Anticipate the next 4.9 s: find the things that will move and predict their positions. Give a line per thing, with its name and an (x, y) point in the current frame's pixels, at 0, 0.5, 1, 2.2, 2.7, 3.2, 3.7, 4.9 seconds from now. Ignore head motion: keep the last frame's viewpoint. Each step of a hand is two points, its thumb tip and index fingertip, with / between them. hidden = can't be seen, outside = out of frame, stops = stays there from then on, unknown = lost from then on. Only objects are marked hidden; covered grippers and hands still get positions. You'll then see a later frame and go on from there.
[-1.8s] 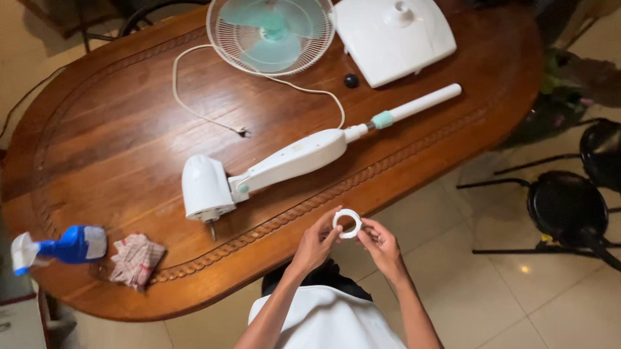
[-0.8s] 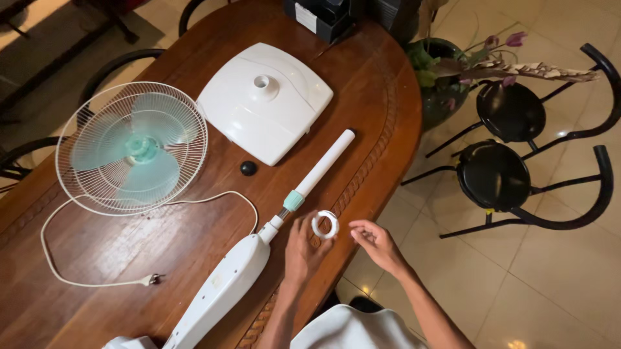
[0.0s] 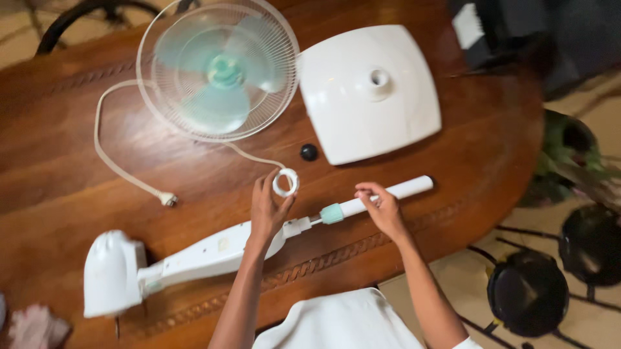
white plastic ring nut: (285, 182) (273, 174) (293, 155) (287, 151) stops
round black knob: (309, 152) (296, 157) (308, 141) (288, 152) stops
white fan motor body with pole and cord: (228, 248) (228, 248) (228, 248) (228, 248) (228, 248) (216, 261) (303, 234) (315, 226)
left hand: (295, 194)/(277, 169) (286, 183)/(265, 162) (294, 168)/(284, 142) (236, 232)/(222, 220) (98, 287)/(85, 279) (103, 278)/(70, 278) (198, 259)/(151, 249) (18, 332)/outside
right hand: (360, 194)/(358, 187) (304, 169)/(289, 152) (312, 154)/(307, 130) (294, 189)/(287, 169) (223, 278)/(210, 244) (198, 290)/(162, 263) (281, 266)/(251, 236) (199, 302)/(191, 251)

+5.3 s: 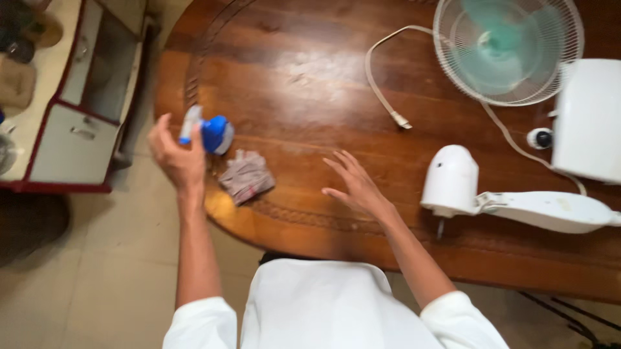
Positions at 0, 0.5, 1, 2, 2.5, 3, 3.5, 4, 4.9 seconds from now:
blue spray bottle: (209, 134) (239, 136) (320, 198) (390, 268) (415, 274) (458, 277) (478, 265) (488, 229) (496, 224)
red checked cloth: (246, 176) (246, 176) (246, 176) (355, 175) (364, 184) stops
left hand: (194, 122)/(166, 114) (214, 119)/(213, 111) (276, 163)/(279, 146) (394, 206)/(405, 190) unknown
right hand: (324, 194)/(326, 160) (262, 180)/(266, 143) (292, 188)/(296, 171) (404, 246)/(408, 243) (443, 257)/(449, 251) (503, 263)/(500, 259) (524, 247)/(514, 243) (510, 207)/(505, 201) (496, 196)/(491, 198)

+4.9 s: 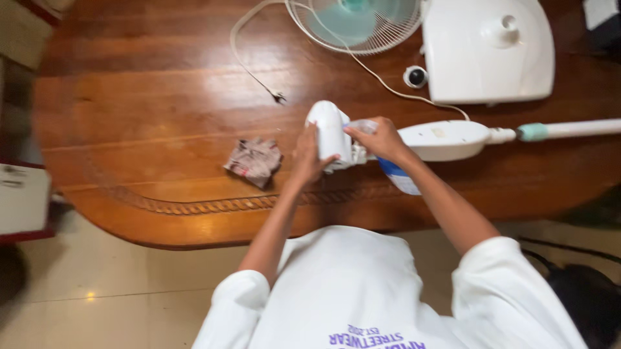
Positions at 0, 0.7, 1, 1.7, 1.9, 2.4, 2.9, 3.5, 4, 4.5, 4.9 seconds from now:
blue spray bottle: (390, 163) (378, 158) (378, 148) (374, 188) (363, 189) (309, 168) (203, 118) (170, 84) stops
left hand: (337, 157)/(312, 122) (299, 138)/(293, 126) (287, 137)/(289, 130) (275, 148)/(282, 144) (261, 163)/(266, 158) (227, 172)/(231, 166) (143, 135)/(152, 126) outside outside (211, 160)/(216, 156) (219, 173)/(223, 171)
right hand: (345, 131)/(348, 135) (330, 132)/(341, 140) (337, 114)/(344, 122) (349, 150)/(349, 157) (344, 151)/(347, 158) (298, 134)/(298, 138) (207, 94)/(214, 90) (175, 83)/(181, 70) (195, 112)/(218, 75) (263, 170)/(273, 148) (267, 178)/(276, 171)

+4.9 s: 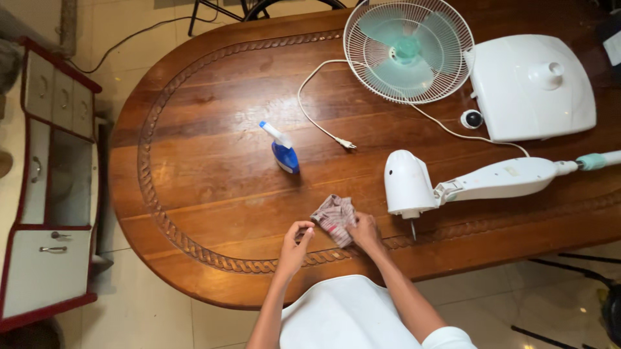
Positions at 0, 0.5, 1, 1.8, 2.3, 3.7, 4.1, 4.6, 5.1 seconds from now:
red checked cloth: (335, 219) (343, 220) (351, 218) (314, 220) (320, 211) (310, 215) (317, 217) (340, 235) (367, 220)
left hand: (311, 230)/(312, 227) (322, 230)/(328, 236) (337, 221)/(332, 208) (309, 225)/(316, 220) (314, 227)/(309, 211) (312, 217)/(310, 204) (321, 227)/(300, 202) (343, 240)/(335, 220) (361, 228)/(360, 206)
right hand: (345, 226)/(351, 218) (354, 229)/(355, 217) (364, 226)/(361, 221) (335, 236)/(332, 218) (329, 231)/(324, 216) (317, 246)/(317, 228) (329, 229)/(332, 209) (355, 244)/(355, 228) (401, 241)/(397, 226)

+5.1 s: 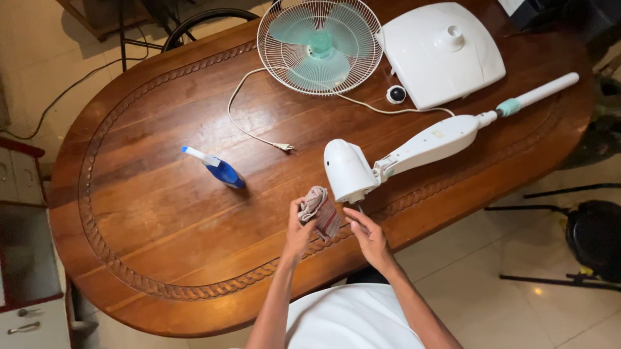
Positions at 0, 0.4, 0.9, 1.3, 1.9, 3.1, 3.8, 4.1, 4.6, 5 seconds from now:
red checked cloth: (319, 211) (339, 205) (325, 204) (331, 195) (354, 206) (337, 139) (339, 136) (339, 140) (344, 155) (348, 157)
left hand: (317, 220)/(310, 201) (342, 209)/(333, 199) (330, 205)/(319, 200) (331, 202)/(318, 192) (357, 209)/(345, 195) (344, 148)/(333, 135) (343, 147)/(339, 134) (345, 153)/(340, 138) (349, 168)/(346, 150) (362, 173)/(355, 154)
right hand: (353, 224)/(348, 210) (386, 203)/(378, 193) (389, 178)/(379, 175) (394, 157)/(384, 155) (398, 173)/(390, 170) (382, 171)/(373, 155) stops

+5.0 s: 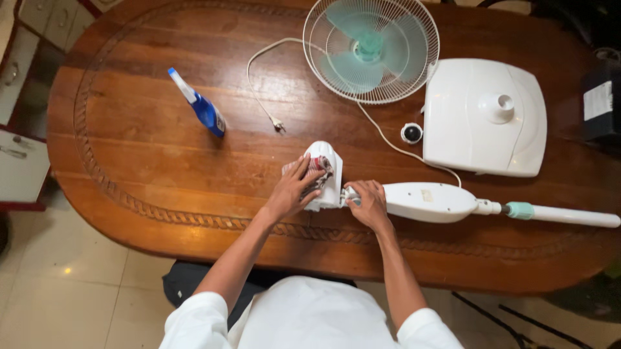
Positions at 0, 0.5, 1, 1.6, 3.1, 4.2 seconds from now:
left hand: (319, 192)/(322, 171) (316, 191)/(318, 173) (327, 193)/(329, 175) (332, 187)/(337, 164) (335, 179)/(338, 161) (332, 187)/(335, 170)

